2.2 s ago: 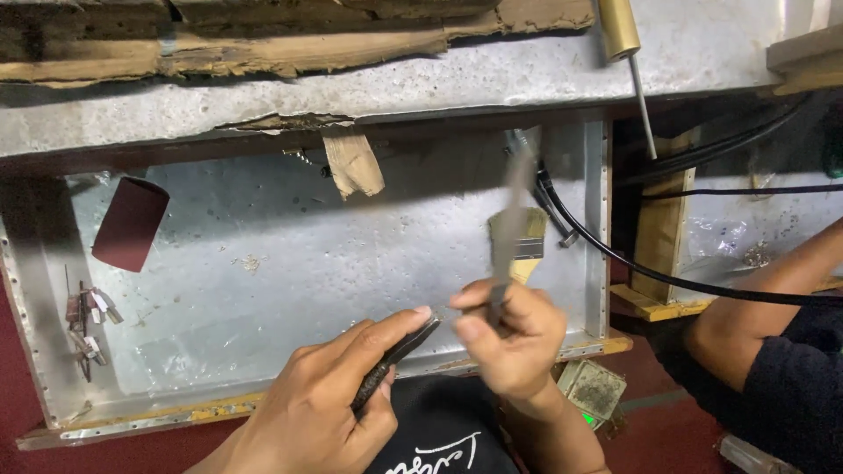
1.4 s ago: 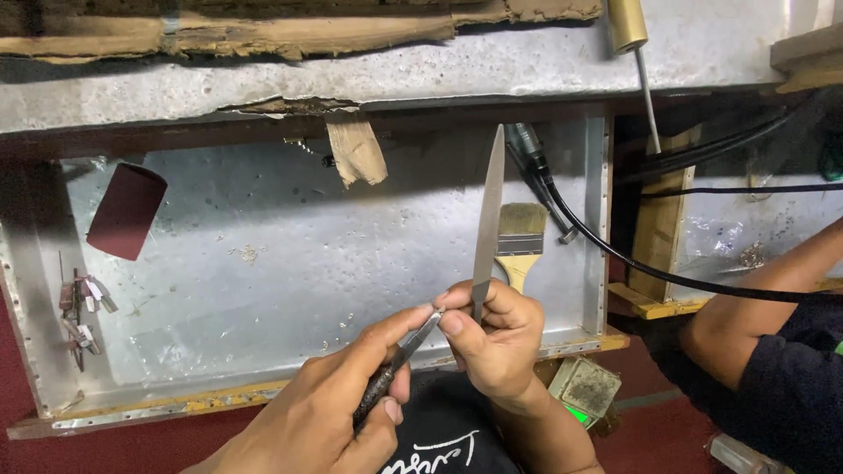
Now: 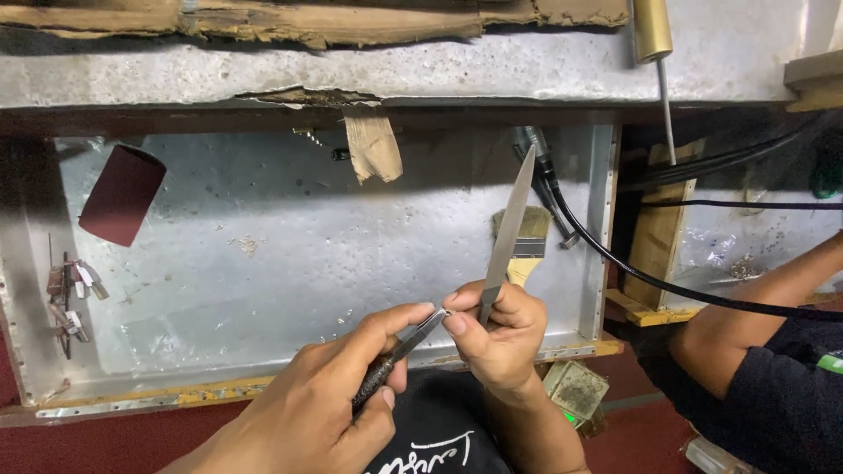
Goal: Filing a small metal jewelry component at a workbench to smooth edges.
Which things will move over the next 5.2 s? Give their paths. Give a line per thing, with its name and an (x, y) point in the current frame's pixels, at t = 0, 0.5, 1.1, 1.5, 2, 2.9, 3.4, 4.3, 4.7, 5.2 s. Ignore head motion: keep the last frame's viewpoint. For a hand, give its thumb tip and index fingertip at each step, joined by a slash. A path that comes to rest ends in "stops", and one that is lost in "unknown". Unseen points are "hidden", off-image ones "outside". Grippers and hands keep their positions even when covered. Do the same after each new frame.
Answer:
pointed steel hand file: (508, 234) (529, 231) (527, 247) (528, 251) (519, 241) (409, 233) (413, 222) (412, 234) (413, 234) (409, 208)
dark-handled pliers: (390, 359) (391, 358) (393, 364) (394, 368) (397, 367) (352, 232) (346, 229) stops
small silver jewelry piece: (447, 312) (457, 311) (452, 321) (457, 333) (457, 325) (385, 184) stops
left hand: (381, 396)/(427, 309) (370, 401)/(428, 312) (365, 405)/(431, 317) (366, 410)/(436, 327) (368, 406)/(438, 327) (361, 239)/(376, 180) (356, 237)/(377, 182) stops
right hand: (451, 316)/(454, 302) (458, 313)/(460, 302) (455, 326)/(461, 312) (457, 341)/(458, 326) (452, 331)/(454, 315) (415, 289)/(422, 248) (413, 285)/(424, 249) (415, 295)/(422, 254) (414, 294)/(425, 257) (414, 264)/(422, 223)

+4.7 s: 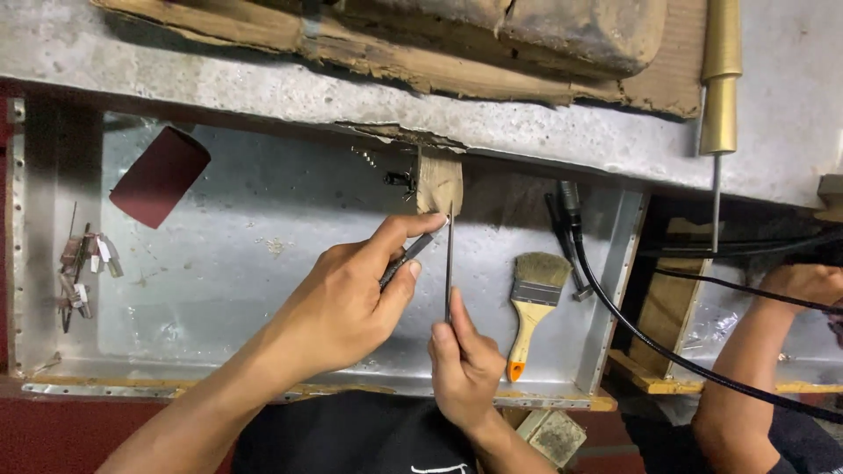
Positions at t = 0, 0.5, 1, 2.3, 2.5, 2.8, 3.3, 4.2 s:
pointed steel hand file: (449, 270) (453, 245) (452, 236) (459, 252) (464, 262) (470, 273) (454, 231) (458, 270)
dark-handled pliers: (403, 259) (403, 259) (402, 257) (401, 233) stops
left hand: (411, 269)/(439, 218) (414, 267)/(440, 218) (413, 267)/(438, 218) (398, 222)/(445, 222) (402, 218)/(446, 220) (398, 221)/(445, 219) (401, 221)/(444, 215) (404, 216)/(443, 217)
right hand: (441, 329)/(459, 294) (449, 301)/(463, 262) (448, 299)/(461, 260) (472, 308)/(480, 270) (480, 325)/(487, 287) (487, 338)/(490, 296) (476, 290)/(475, 267) (474, 329)/(475, 290)

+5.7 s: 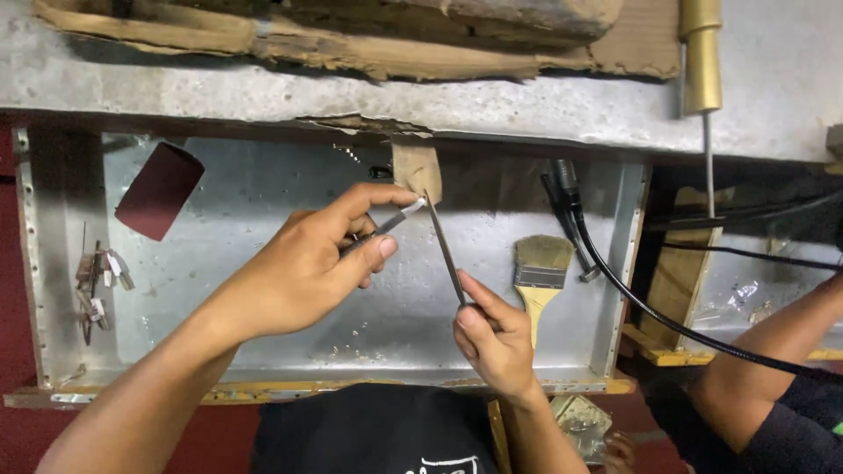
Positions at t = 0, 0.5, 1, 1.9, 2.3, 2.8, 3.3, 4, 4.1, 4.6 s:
pointed steel hand file: (444, 250) (504, 237) (509, 239) (442, 252) (441, 255) (445, 251) (443, 234) (434, 254) (434, 246) (428, 251)
dark-handled pliers: (375, 233) (386, 330) (394, 346) (385, 252) (386, 252) hidden hidden hidden hidden (380, 271)
small silver jewelry piece: (421, 201) (452, 301) (463, 319) (421, 204) stops
left hand: (389, 243)/(412, 197) (389, 345)/(437, 307) (399, 361)/(448, 311) (382, 267)/(406, 202) (382, 264)/(409, 203) (383, 262)/(408, 200) (385, 265)/(409, 203) (381, 268)/(408, 202) (380, 269)/(410, 201) (377, 276)/(410, 203)
right hand: (464, 315)/(465, 274) (471, 311)/(464, 280) (467, 318)/(463, 312) (441, 317)/(454, 273) (441, 315)/(452, 274) (451, 309)/(457, 268) (447, 291)/(456, 249) (427, 308)/(443, 268) (425, 301)/(442, 261) (417, 307)/(434, 266)

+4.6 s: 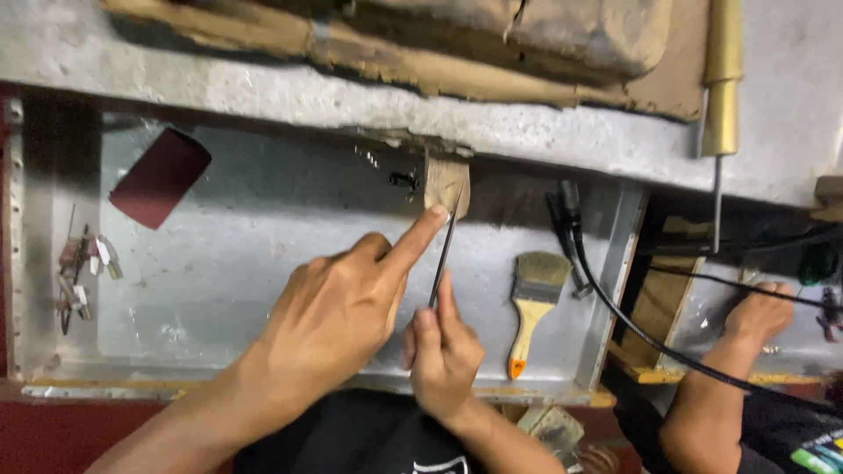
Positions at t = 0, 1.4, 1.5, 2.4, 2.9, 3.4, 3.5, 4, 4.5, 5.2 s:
pointed steel hand file: (443, 261) (509, 257) (516, 254) (530, 253) (481, 241) (466, 246) (469, 259) (461, 241) (465, 257) (456, 244)
dark-handled pliers: (400, 279) (411, 339) (416, 346) (449, 352) (383, 236) (398, 226) (397, 229) (400, 225) (395, 229) (387, 224)
small silver jewelry piece: (448, 216) (471, 322) (475, 324) (484, 329) (451, 212) (461, 210) (462, 212) (460, 210) (457, 213) (451, 207)
left hand: (396, 284)/(436, 214) (391, 362)/(452, 311) (397, 368)/(462, 317) (403, 389)/(467, 320) (379, 252)/(443, 209) (350, 221)/(456, 205) (348, 223)/(456, 204) (353, 220)/(457, 203) (350, 221)/(451, 205) (348, 213)/(443, 203)
right hand: (427, 316)/(449, 277) (472, 328)/(468, 314) (476, 326)/(471, 315) (480, 332)/(472, 318) (491, 314)/(498, 264) (479, 308)/(484, 264) (486, 322)/(487, 279) (470, 301)/(476, 256) (481, 315)/(481, 274) (468, 301)/(469, 259)

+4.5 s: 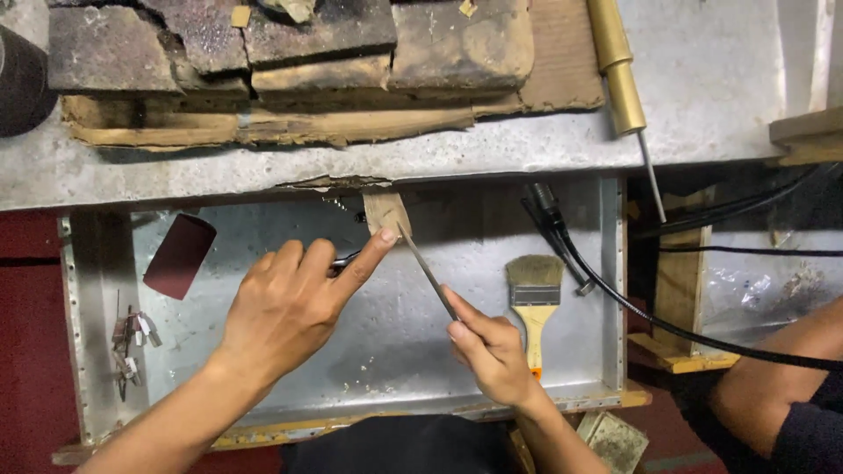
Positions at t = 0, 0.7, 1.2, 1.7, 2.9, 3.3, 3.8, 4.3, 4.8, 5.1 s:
pointed steel hand file: (429, 276) (421, 266) (429, 270) (411, 261) (419, 249) (432, 252) (462, 272) (431, 251) (416, 264) (414, 262)
dark-handled pliers: (342, 263) (337, 261) (337, 262) (337, 266) (346, 266) (370, 260) (376, 355) (344, 277) (344, 267) (330, 293)
small silver jewelry piece: (398, 238) (392, 235) (390, 233) (386, 234) (391, 234) (390, 235) (433, 331) (382, 244) (381, 232) (380, 231)
left hand: (306, 265)/(386, 233) (304, 258)/(378, 233) (302, 267)/(379, 231) (301, 275)/(376, 231) (314, 279)/(379, 232) (352, 299)/(371, 238) (375, 374)/(415, 329) (347, 298)/(369, 241) (346, 286)/(374, 224) (347, 286)/(371, 225)
right hand: (455, 329)/(448, 290) (442, 317)/(436, 278) (455, 325)/(448, 284) (432, 320)/(427, 278) (445, 311)/(438, 280) (453, 317)/(455, 286) (441, 330)/(440, 307) (438, 315)/(442, 274) (429, 324)/(432, 284) (420, 320)/(429, 281)

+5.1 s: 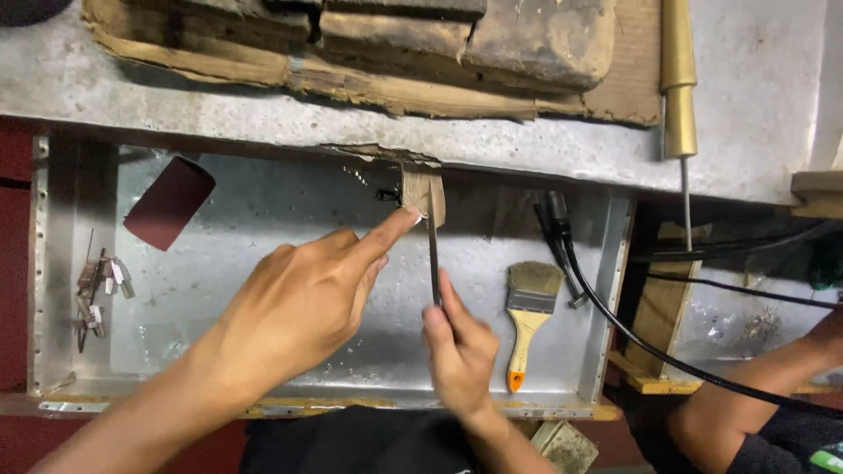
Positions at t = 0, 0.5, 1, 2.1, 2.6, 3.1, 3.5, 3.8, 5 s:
pointed steel hand file: (433, 253) (442, 261) (492, 301) (410, 286) (380, 279) (476, 275) (496, 300) (489, 324) (480, 329)
dark-handled pliers: (352, 272) (318, 304) (291, 330) (275, 224) (375, 284) (394, 357) (385, 369) (391, 380) (389, 388)
small silver jewelry piece: (420, 216) (421, 225) hidden hidden hidden (443, 352) (444, 371) (445, 379) (444, 386)
left hand: (376, 268)/(412, 208) (383, 278)/(410, 220) (290, 349)/(306, 307) (332, 230)/(338, 225) (400, 296)/(406, 282) (441, 354)/(435, 322) (435, 375)/(422, 330) (438, 385)/(427, 339) (439, 390)/(427, 346)
right hand: (432, 312)/(446, 274) (433, 302)/(451, 269) (482, 356)/(497, 327) (629, 347)/(651, 328) outside (454, 344)/(450, 349) (459, 361)/(457, 349) (454, 380)/(456, 364) (452, 385)/(446, 374)

